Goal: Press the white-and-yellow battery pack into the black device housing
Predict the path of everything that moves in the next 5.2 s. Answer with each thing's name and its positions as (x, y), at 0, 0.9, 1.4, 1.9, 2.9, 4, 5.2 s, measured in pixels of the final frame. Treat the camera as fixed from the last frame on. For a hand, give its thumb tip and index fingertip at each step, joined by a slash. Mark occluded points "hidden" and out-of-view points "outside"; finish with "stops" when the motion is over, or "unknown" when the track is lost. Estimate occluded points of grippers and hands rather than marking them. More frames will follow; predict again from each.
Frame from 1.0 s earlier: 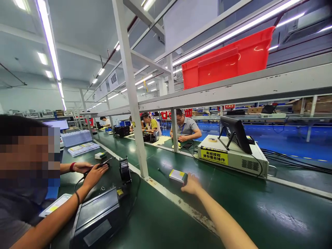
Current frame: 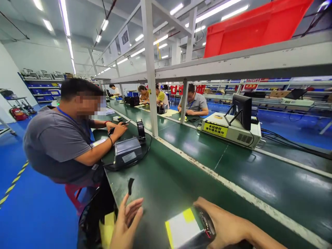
black device housing with white-and-yellow battery pack: (189, 229) (184, 243) (184, 243) (184, 243) (184, 243) outside outside
right hand: outside/(195, 215) outside outside outside outside outside outside

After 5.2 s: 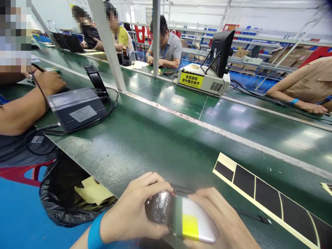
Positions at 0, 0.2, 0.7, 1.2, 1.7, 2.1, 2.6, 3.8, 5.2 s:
black device housing with white-and-yellow battery pack: (179, 216) (180, 213) (176, 209) (177, 207) (175, 208) (174, 210) stops
left hand: (165, 223)/(175, 196) (164, 219)/(173, 197) (166, 215)/(170, 201) unknown
right hand: (185, 234)/(189, 201) (186, 225)/(189, 199) (183, 235)/(185, 192) (187, 208)/(182, 192) (184, 211)/(180, 197) (185, 211)/(181, 198) stops

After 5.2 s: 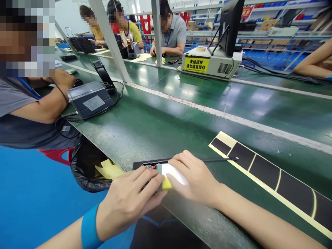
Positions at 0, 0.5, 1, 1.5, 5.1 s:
black device housing with white-and-yellow battery pack: (162, 176) (163, 175) (164, 175) (167, 173) (167, 172)
left hand: (162, 187)/(165, 178) (166, 189)/(165, 167) (164, 186)/(174, 167) (163, 179)/(177, 169) (164, 187)/(169, 172)
right hand: (170, 175)/(169, 169) (172, 173)/(169, 169) (173, 171)/(169, 164) (176, 172)/(170, 165) (192, 187)/(185, 165)

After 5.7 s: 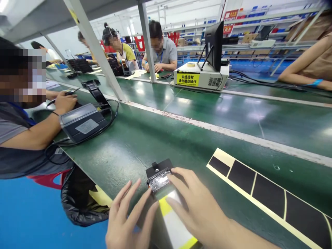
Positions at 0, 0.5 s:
left hand: (148, 204)/(150, 191) (151, 199)/(158, 193)

